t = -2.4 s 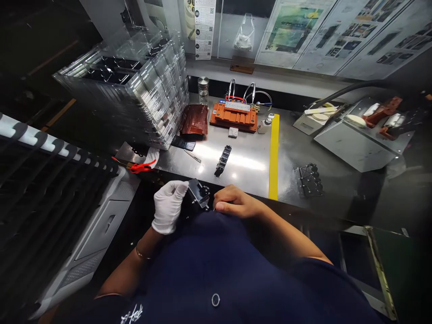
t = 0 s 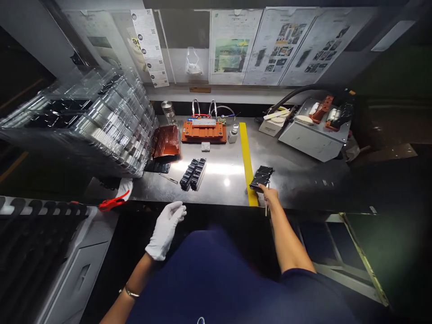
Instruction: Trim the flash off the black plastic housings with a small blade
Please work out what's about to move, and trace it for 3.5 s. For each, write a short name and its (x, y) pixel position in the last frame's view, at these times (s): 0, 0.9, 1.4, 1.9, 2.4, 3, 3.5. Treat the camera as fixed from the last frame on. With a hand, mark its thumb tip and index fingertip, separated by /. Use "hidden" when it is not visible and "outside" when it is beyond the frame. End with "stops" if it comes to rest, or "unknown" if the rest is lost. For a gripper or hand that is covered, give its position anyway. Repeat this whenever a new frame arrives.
black plastic housing: (261, 179) (162, 226) stops
small metal trimming blade: (267, 202) (193, 192) (196, 191) (195, 194) stops
left hand: (185, 206)/(181, 203) (155, 221)/(154, 206) stops
right hand: (257, 184)/(259, 190) (172, 192)/(179, 194) stops

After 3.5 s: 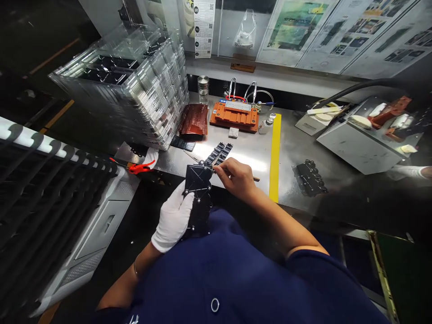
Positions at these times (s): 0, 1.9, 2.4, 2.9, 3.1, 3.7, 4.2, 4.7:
black plastic housing: (198, 198) hidden (191, 195) (189, 195) (189, 199) (191, 200) (192, 194) (190, 191)
small metal trimming blade: (234, 175) (230, 184) (227, 191) (228, 187) (235, 181) (234, 185) (226, 187) (227, 167)
right hand: (215, 168)/(219, 174) (210, 181)/(215, 187) (208, 184)/(212, 191) (208, 185)/(212, 190) (212, 188)/(219, 191) (209, 188)/(220, 192) (205, 179)/(211, 187) (213, 169)/(216, 165)

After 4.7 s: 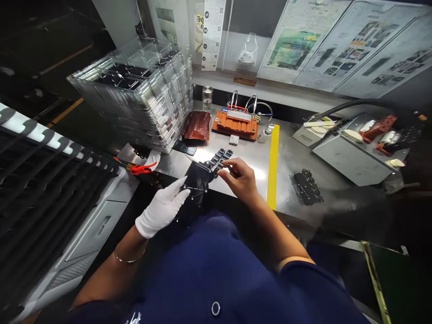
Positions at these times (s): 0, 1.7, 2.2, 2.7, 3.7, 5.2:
black plastic housing: (192, 192) hidden hidden (174, 179) (161, 178) hidden
small metal trimming blade: (229, 170) (205, 203) (210, 192) (225, 184) (207, 185) (216, 198)
right hand: (216, 171)/(218, 167) (191, 202)/(186, 204) (197, 189)/(193, 190) (205, 187)/(205, 173) (201, 182)/(200, 186) (204, 199)/(203, 199)

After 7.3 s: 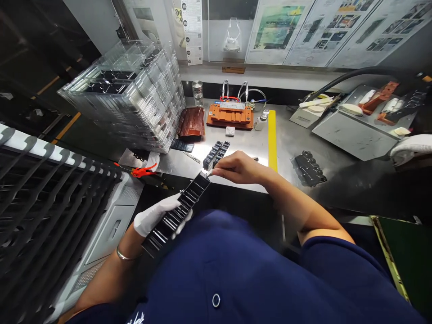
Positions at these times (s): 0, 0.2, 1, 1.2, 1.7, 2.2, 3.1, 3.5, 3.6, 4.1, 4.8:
black plastic housing: (176, 214) (180, 216) (180, 202) (180, 203) (180, 183) (187, 186) (192, 192) (191, 191) (190, 191) (187, 191) (185, 194)
small metal trimming blade: (233, 167) (235, 169) (216, 171) (215, 172) (219, 168) (221, 173) (227, 174) stops
left hand: (181, 201)/(191, 206) (187, 206)/(196, 205) (185, 196)/(191, 190) (185, 198)/(190, 191) (185, 187)/(181, 176) (190, 194)/(169, 175) (195, 204)/(183, 179) (195, 203)/(182, 179) (195, 202)/(181, 180) (184, 195)/(175, 184) (177, 198)/(173, 185)
right hand: (212, 174)/(220, 179) (213, 181)/(228, 186) (200, 164)/(207, 178) (199, 167)/(208, 181) (206, 163)/(206, 170) (200, 186)/(205, 179) (202, 198)/(219, 189) (200, 197)/(218, 188) (200, 197)/(219, 190) (210, 177)/(213, 183) (204, 180)/(213, 186)

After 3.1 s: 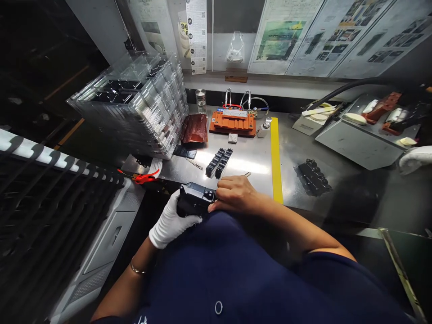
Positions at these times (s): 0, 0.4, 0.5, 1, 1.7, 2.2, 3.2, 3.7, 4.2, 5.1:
black plastic housing: (195, 202) (194, 202) (194, 201) (191, 202) (189, 205) (192, 214) (190, 210) stops
small metal trimming blade: (232, 186) (232, 186) (233, 186) (234, 186) (231, 187) (227, 196) (221, 192) (223, 190) (225, 190) (224, 194)
left hand: (199, 215)/(187, 189) (199, 214)/(186, 189) (199, 213)/(185, 189) (188, 206)/(179, 194) (180, 209)/(177, 196) (181, 210)/(186, 208) (183, 213)/(192, 199) (186, 207)/(194, 195) (186, 207)/(194, 194) (186, 213)/(195, 198)
right hand: (207, 211)/(224, 200) (205, 210)/(222, 200) (205, 210)/(223, 202) (215, 189)/(217, 194) (209, 192)/(217, 198) (210, 211)/(227, 209) (201, 224)/(215, 205) (201, 215)/(216, 201) (202, 214)/(216, 200) (208, 222)/(222, 206)

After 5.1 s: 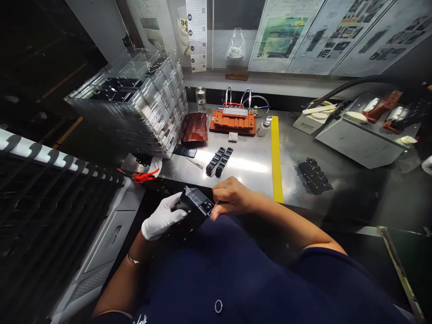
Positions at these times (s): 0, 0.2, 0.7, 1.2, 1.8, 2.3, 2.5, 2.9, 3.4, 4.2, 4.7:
black plastic housing: (193, 210) (193, 213) (192, 207) (196, 207) (181, 189) (188, 195) (188, 195) (184, 192) (180, 189) stops
small metal trimming blade: (225, 193) (224, 196) (226, 188) (220, 190) (212, 192) (220, 191) (221, 191) (221, 190) (219, 191) (218, 201) (218, 199)
left hand: (187, 212)/(196, 197) (187, 217)/(194, 198) (188, 205)/(197, 194) (192, 211)/(195, 194) (180, 189)/(183, 179) (188, 193)/(193, 185) (189, 192)/(193, 184) (183, 191)/(187, 181) (183, 198)/(188, 183) stops
right hand: (209, 222)/(223, 205) (212, 232)/(223, 211) (204, 212)/(219, 200) (205, 211)/(214, 203) (204, 190)/(199, 193) (210, 188)/(209, 191) (211, 187)/(210, 189) (212, 188)/(209, 190) (212, 193)/(210, 202) (202, 222)/(218, 209) (201, 215)/(216, 205)

